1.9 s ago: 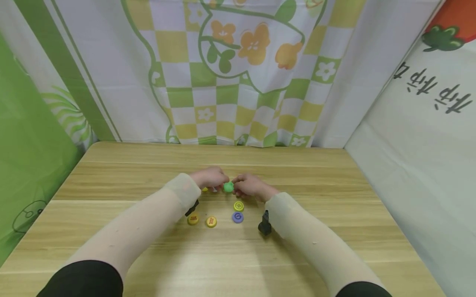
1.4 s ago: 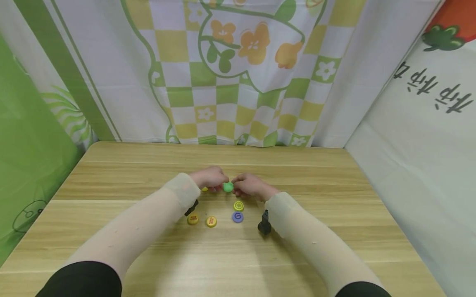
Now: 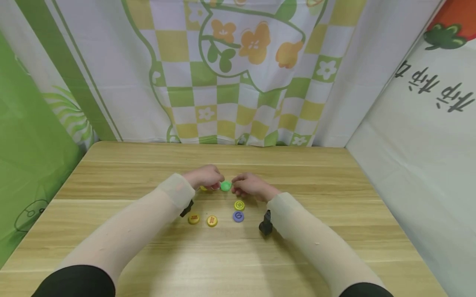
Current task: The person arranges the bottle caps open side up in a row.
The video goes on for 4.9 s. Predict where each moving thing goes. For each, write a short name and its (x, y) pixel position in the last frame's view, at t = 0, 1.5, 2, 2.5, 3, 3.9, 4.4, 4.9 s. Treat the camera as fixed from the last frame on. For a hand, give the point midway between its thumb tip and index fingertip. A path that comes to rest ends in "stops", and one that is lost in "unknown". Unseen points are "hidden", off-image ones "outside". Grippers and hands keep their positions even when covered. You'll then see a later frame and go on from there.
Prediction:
bright yellow bottle cap: (239, 205) (240, 203) (243, 201) (242, 202) (242, 191) (239, 184) (240, 181) (240, 185)
left hand: (227, 181) (243, 198) (245, 196) (243, 198) (244, 189) (239, 180) stops
right hand: (236, 183) (246, 201) (247, 199) (248, 205) (248, 192) (247, 181) stops

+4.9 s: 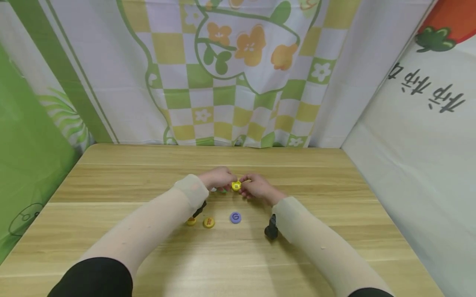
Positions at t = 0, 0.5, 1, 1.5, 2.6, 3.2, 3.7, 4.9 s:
golden bottle cap: hidden hidden hidden hidden (182, 208) (182, 208) (184, 204) (205, 186)
left hand: (239, 182) (239, 182) (233, 174) (227, 176) (180, 200) (182, 204) (185, 202) (211, 181)
right hand: (244, 184) (244, 185) (242, 185) (242, 186) (202, 196) (191, 205) (190, 206) (212, 189)

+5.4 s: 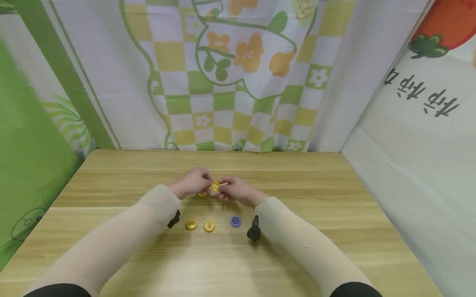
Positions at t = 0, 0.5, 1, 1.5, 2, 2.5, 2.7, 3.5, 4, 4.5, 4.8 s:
golden bottle cap: (215, 187) (226, 182) (236, 184) (244, 193) (248, 194) (246, 193) (245, 192) stops
left hand: (216, 183) (226, 179) (236, 180) (246, 190) (250, 193) (249, 188) (246, 181) (244, 180) (224, 181) (202, 202) (193, 212)
right hand: (221, 186) (232, 181) (243, 182) (250, 190) (255, 191) (253, 190) (252, 190) (250, 189) (236, 194) (217, 210) (201, 219)

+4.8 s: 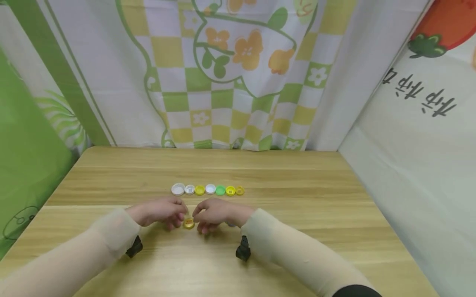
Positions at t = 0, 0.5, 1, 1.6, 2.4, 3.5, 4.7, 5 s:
golden bottle cap: (189, 223) (190, 223) (196, 215) (202, 204) (218, 187) (241, 182) (250, 187) (249, 189)
left hand: (191, 211) (191, 216) (198, 209) (205, 209) (219, 189) (243, 177) (249, 182) (248, 183)
right hand: (198, 218) (197, 222) (200, 211) (207, 206) (224, 187) (250, 179) (256, 185) (256, 186)

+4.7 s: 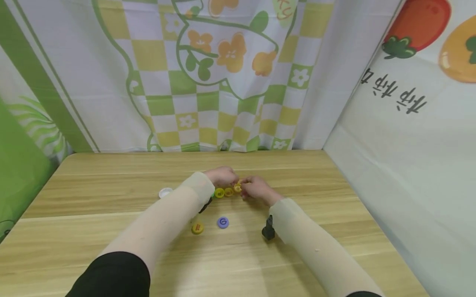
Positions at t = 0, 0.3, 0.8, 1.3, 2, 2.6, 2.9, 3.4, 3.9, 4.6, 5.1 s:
golden bottle cap: (197, 228) (197, 228) (197, 228) (197, 228) (197, 228) (197, 228) (197, 228) (196, 231) (195, 231) (205, 210) (212, 200)
left hand: (237, 183) (237, 184) (239, 185) (238, 184) (218, 179) (196, 208) (196, 217) (199, 225) (199, 223) (208, 207) (214, 197)
right hand: (245, 185) (245, 187) (245, 189) (245, 189) (224, 199) (207, 223) (206, 227) (203, 232) (203, 232) (210, 209) (220, 196)

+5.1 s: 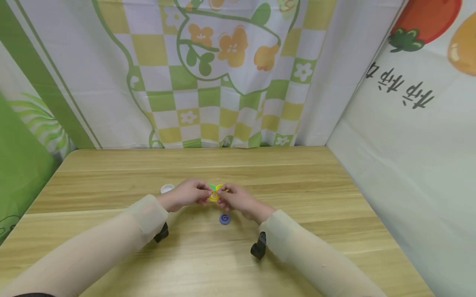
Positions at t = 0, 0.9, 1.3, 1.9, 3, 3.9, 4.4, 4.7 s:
golden bottle cap: (213, 196) (234, 184) (242, 181) (249, 185) (247, 189) stops
left hand: (215, 193) (235, 180) (243, 176) (247, 182) (251, 185) (229, 186) (221, 208) (222, 212)
right hand: (221, 193) (242, 182) (249, 180) (256, 184) (256, 187) (240, 198) (234, 212) (233, 215)

